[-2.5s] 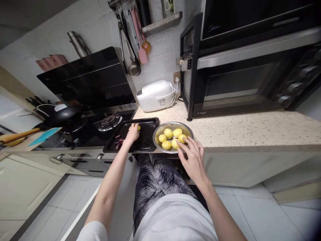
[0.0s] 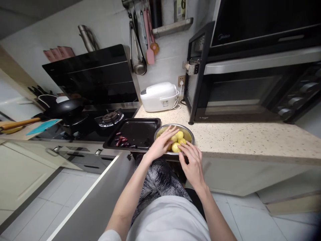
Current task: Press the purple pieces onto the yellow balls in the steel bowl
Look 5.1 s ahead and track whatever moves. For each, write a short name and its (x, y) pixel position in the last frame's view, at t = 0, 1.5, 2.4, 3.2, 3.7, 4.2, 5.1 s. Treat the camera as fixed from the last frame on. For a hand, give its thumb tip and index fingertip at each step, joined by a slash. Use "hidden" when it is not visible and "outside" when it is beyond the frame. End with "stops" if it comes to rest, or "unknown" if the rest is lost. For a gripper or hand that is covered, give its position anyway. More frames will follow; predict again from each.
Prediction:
handful of purple date pieces: (122, 140) (119, 140) (120, 141) (111, 155) (118, 157) (118, 157) (121, 160)
left hand: (173, 141)/(180, 131) (117, 157)/(124, 159) (122, 154)/(129, 156) (112, 151)/(122, 146) (120, 152)/(118, 150) (116, 154)/(116, 150) (121, 155)/(121, 151)
right hand: (180, 153)/(177, 146) (120, 147)/(116, 135) (121, 144)/(120, 142) (118, 153)/(117, 154) (126, 142)/(120, 142) (130, 146)/(121, 144) (127, 157)/(118, 160)

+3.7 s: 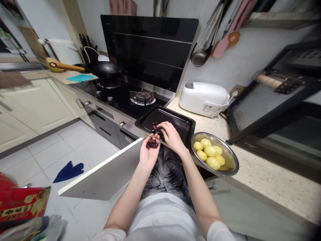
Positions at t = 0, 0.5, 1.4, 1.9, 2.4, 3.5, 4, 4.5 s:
purple date piece: hidden hidden hidden hidden hidden (201, 146) (225, 146) (215, 143)
handful of purple date pieces: (152, 143) (149, 142) (156, 148) (158, 148) (153, 146) (181, 162) (202, 179) (207, 181)
left hand: (150, 137)/(151, 135) (146, 137)/(147, 134) (151, 140)/(155, 138) (154, 141)/(156, 140) (152, 139)/(153, 140) (174, 150)/(173, 156) (190, 163)/(186, 168) (192, 164)/(187, 169)
right hand: (161, 131)/(154, 128) (158, 134)/(150, 128) (160, 148)/(152, 147) (164, 140)/(156, 137) (163, 134)/(162, 133) (200, 148)/(196, 144) (224, 148)/(219, 145) (214, 145)/(210, 143)

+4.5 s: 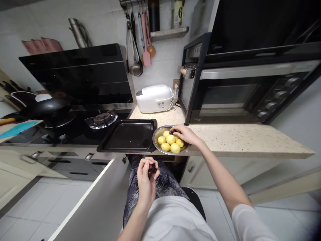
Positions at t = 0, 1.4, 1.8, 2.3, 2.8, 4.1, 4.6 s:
handful of purple date pieces: (152, 169) (155, 171) (155, 170) (157, 172) (161, 174) (163, 172) (160, 172)
left hand: (150, 160)/(151, 166) (153, 161)/(154, 168) (154, 161)/(154, 168) (155, 161)/(158, 167) (161, 163)/(161, 168) (162, 161)/(165, 166) (159, 161)/(162, 164)
right hand: (173, 133)/(170, 133) (180, 138)/(175, 135) (180, 137)/(175, 135) (175, 156)/(168, 153) (165, 170)/(158, 164) (178, 142)/(176, 141) (160, 176)/(156, 173)

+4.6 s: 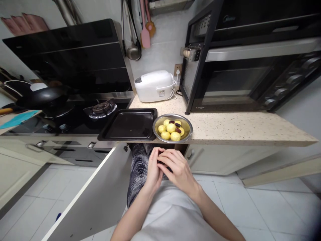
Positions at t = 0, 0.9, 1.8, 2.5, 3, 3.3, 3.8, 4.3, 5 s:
purple date piece: hidden (162, 156) (170, 131) stops
purple date piece: hidden hidden hidden hidden hidden (167, 142) (164, 126) (165, 128) (165, 129)
handful of purple date pieces: (160, 159) (159, 157) (159, 162) (157, 158) (155, 158) (156, 158) (155, 155) (155, 156) (156, 158)
left hand: (159, 149)/(162, 152) (158, 148)/(158, 151) (166, 157)/(166, 159) (158, 152)/(161, 153) (156, 152)/(159, 151) (158, 151)/(161, 150) (160, 151)/(161, 152) (159, 151)/(161, 152) (162, 153)/(157, 143)
right hand: (161, 163)/(156, 160) (165, 158)/(163, 152) (170, 134)/(169, 130) (169, 149)/(164, 149) (162, 157)/(157, 155) (170, 144)/(165, 140) (165, 127)/(163, 126) (164, 128)/(162, 128) (162, 153)/(155, 151)

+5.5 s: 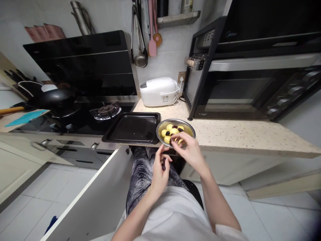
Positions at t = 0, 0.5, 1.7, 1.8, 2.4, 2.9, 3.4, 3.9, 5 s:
purple date piece: (174, 139) (168, 126) stops
purple date piece: hidden hidden hidden hidden hidden (166, 167) (165, 164) (163, 160) (169, 160)
left hand: (167, 158)/(164, 146) (167, 159)/(169, 148) (168, 160)/(167, 148) (169, 162)/(165, 148) (169, 166)/(164, 147) (172, 161)/(176, 157) (169, 164)/(169, 150) (164, 158)/(165, 151) (173, 161)/(169, 154)
right hand: (173, 142)/(170, 140) (171, 126)/(169, 125) (173, 151)/(169, 151) (170, 158)/(165, 157) (170, 166)/(163, 164) (183, 135)/(182, 133) (180, 132)/(178, 129) stops

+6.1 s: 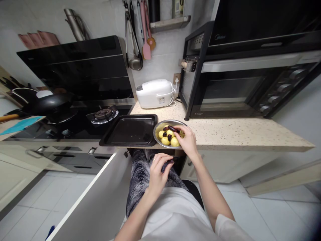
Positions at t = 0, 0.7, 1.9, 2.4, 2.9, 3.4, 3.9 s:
purple date piece: (171, 161) (167, 160) (175, 135) stops
left hand: (172, 162)/(174, 160) (165, 161)/(167, 159) (167, 161)/(168, 154) (171, 163)/(173, 159) (172, 163)/(176, 161) (174, 145)/(178, 124) (174, 145)/(182, 134)
right hand: (176, 132)/(173, 129) (168, 162)/(166, 158) (176, 134)/(176, 136) (184, 150)/(180, 151) (183, 153)/(179, 154) (182, 154)/(179, 155) (186, 153)/(184, 155)

